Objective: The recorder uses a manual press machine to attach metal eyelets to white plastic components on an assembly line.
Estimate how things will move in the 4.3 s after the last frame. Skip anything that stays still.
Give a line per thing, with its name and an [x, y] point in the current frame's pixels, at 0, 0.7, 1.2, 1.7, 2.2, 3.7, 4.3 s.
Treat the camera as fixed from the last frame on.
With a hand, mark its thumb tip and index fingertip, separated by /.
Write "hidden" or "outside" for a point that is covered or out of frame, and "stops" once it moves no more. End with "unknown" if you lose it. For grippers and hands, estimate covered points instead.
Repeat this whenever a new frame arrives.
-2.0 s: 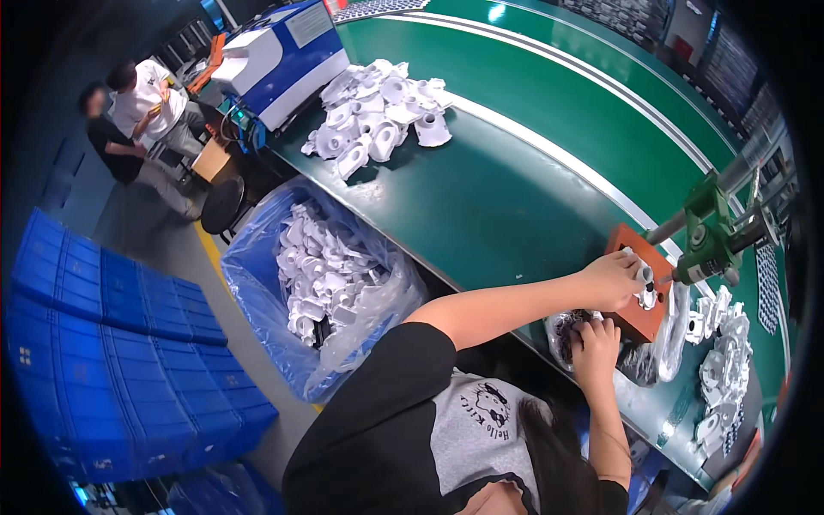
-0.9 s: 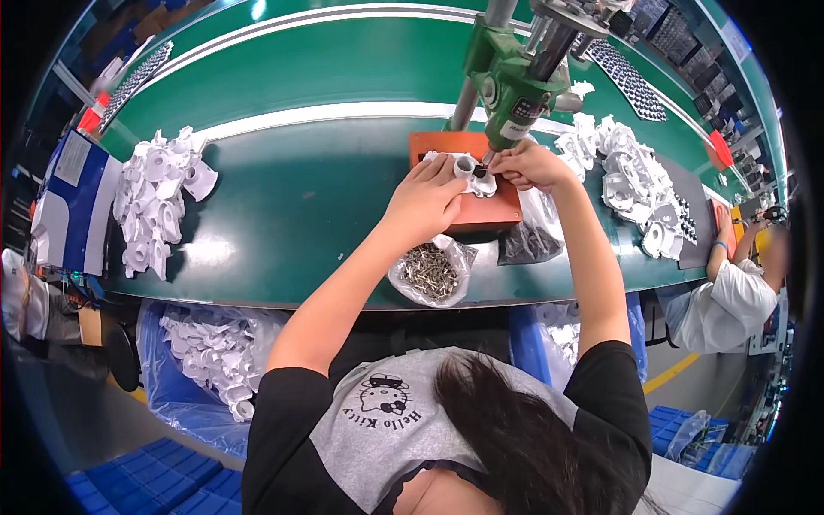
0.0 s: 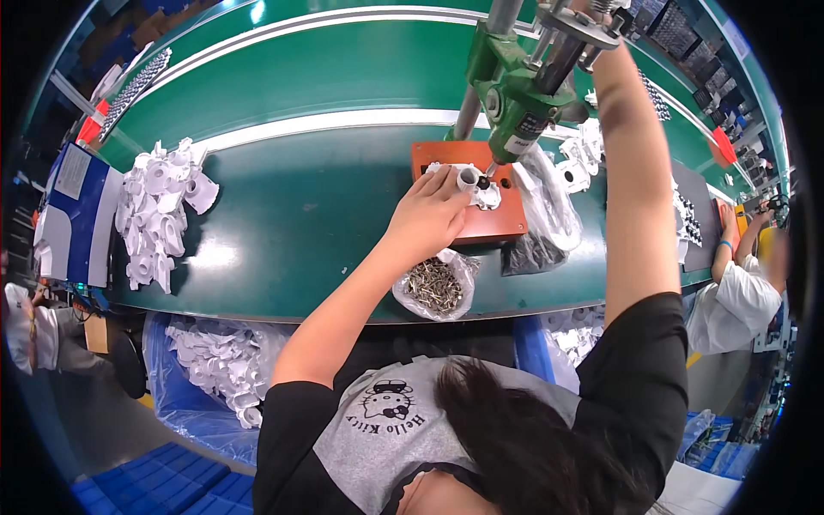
press lever with red knob: [600, 19] [649, 194] outside outside outside hidden hidden
white plastic housing: [470, 185] [469, 184] [399, 147] [432, 64] stops
white plastic housing: [201, 193] [201, 193] [201, 193] [188, 165] [194, 156] [473, 184] [468, 184]
white plastic cover plate: hidden hidden [572, 175] [570, 180] [596, 182] hidden hidden
left hand: [461, 211]/[465, 194] [451, 197]/[447, 171] [394, 136]/[383, 127] [218, 157]/[200, 146] [205, 158]/[199, 150] [448, 201]/[450, 191] [458, 210]/[459, 195]
right hand: [566, 7]/[557, 16] [700, 227]/[676, 221] [593, 143]/[590, 120] [581, 195]/[569, 156] [573, 188]/[596, 163] [527, 177]/[525, 163] [522, 162]/[518, 156]

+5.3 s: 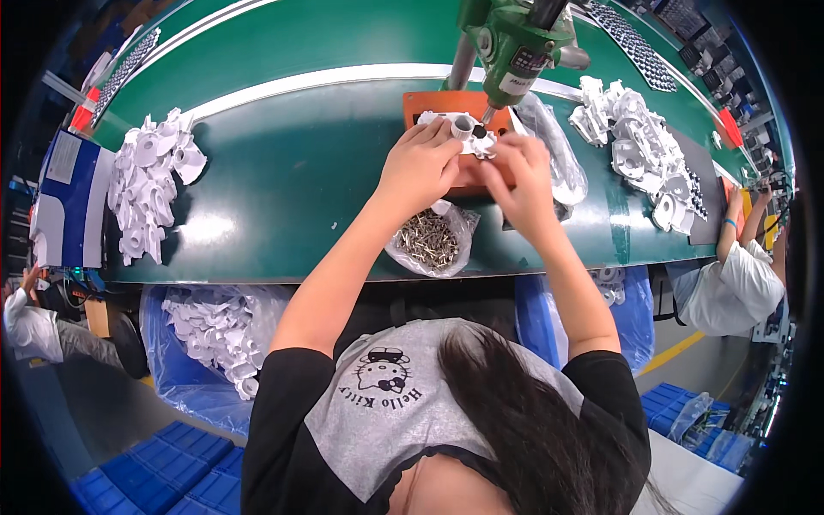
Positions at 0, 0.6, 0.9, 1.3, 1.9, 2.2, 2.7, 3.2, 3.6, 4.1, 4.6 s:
press lever with red knob: hidden hidden hidden hidden hidden [574, 15] [640, 162] [565, 15] outside stops
white plastic housing: [462, 133] [463, 132] [463, 133] [463, 131] [464, 128] [465, 130] [464, 130] [470, 133] [376, 58] [388, 36] [388, 36]
white plastic housing: [189, 162] [189, 162] [189, 162] [189, 162] [189, 162] [189, 162] [189, 162] [189, 162] [189, 162] [188, 156] [248, 141]
white plastic cover plate: hidden hidden hidden hidden hidden hidden hidden hidden hidden [592, 125] [617, 138]
left hand: [454, 156]/[456, 144] [452, 155]/[455, 144] [452, 155]/[454, 145] [452, 157]/[455, 146] [448, 159]/[451, 148] [452, 161]/[455, 149] [450, 159]/[454, 143] [443, 143]/[442, 110] [390, 60]/[377, 53] [192, 157]/[187, 152] [252, 139]/[263, 142]
right hand: [481, 173]/[486, 159] [439, 221]/[436, 214] [501, 131]/[501, 127] [489, 128]/[493, 122] [470, 179]/[482, 148] outside [692, 277]/[665, 247] outside [587, 114]/[599, 106] [587, 138]/[595, 126] [595, 136]/[616, 132]

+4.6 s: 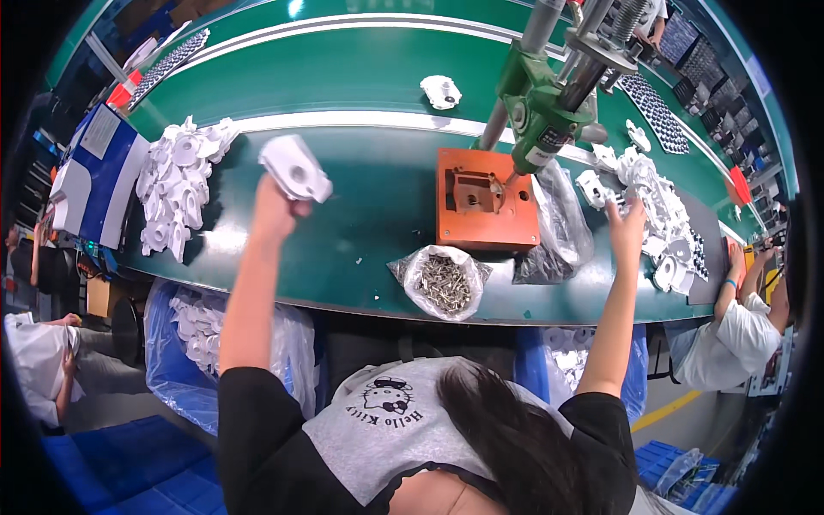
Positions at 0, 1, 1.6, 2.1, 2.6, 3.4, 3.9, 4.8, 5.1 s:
white plastic housing: [296, 169] [473, 238] [496, 250] [514, 260] [502, 188] [485, 190] stops
white plastic cover plate: [626, 202] [477, 255] [502, 280] [515, 265] hidden hidden hidden hidden hidden
left hand: [294, 165]/[303, 170] [476, 235]/[489, 234] [481, 284]/[484, 248] [477, 280]/[497, 254] [484, 203]/[483, 196] [480, 217]/[482, 204] [476, 206]/[478, 193] stops
right hand: [606, 200]/[626, 196] [474, 277]/[482, 242] [519, 236]/[493, 232] [523, 232]/[494, 266] [540, 184]/[534, 180] [503, 198]/[507, 193] [510, 205]/[517, 207] [430, 281]/[434, 275] [505, 210]/[506, 208]

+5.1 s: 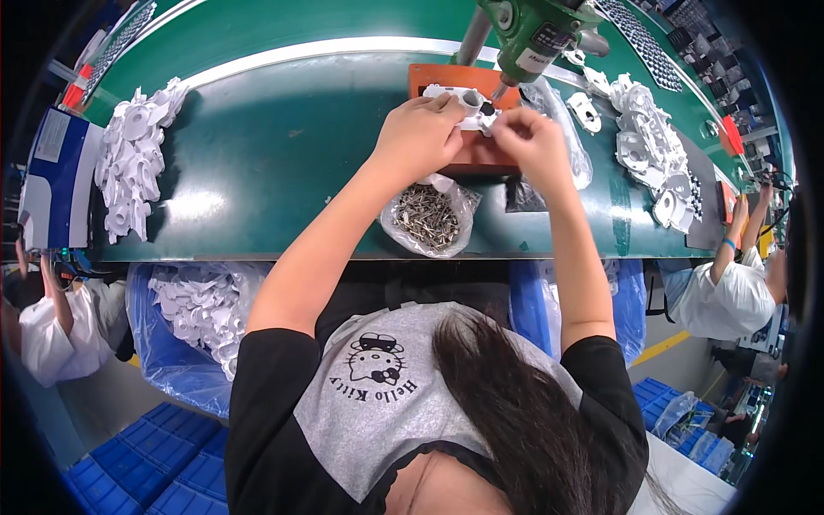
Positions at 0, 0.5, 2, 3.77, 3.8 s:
white plastic housing: [467, 108] [470, 107] [454, 92] [490, 111] [489, 112]
small metal eyelet: [492, 126] [496, 104] [497, 106] hidden hidden
left hand: [456, 126]/[459, 110] [455, 127]/[459, 111] [460, 129]/[464, 109] [477, 121]/[478, 84] [475, 122]/[477, 85]
right hand: [491, 130]/[491, 129] [501, 104]/[501, 106] [502, 104]/[500, 99] [708, 21]/outside outside

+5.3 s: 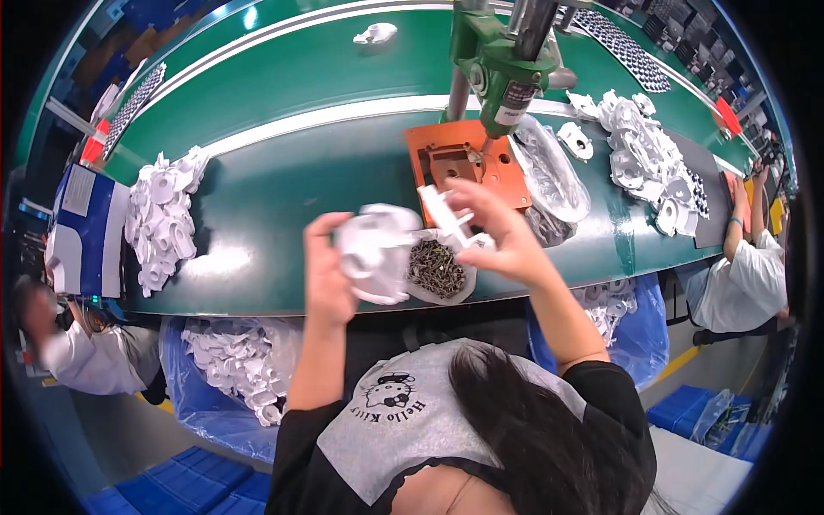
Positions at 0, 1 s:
white plastic housing: [377, 252] [428, 189]
left hand: [331, 254]/[325, 219] [430, 214]/[414, 192]
right hand: [465, 256]/[457, 180] [485, 221]/[495, 174]

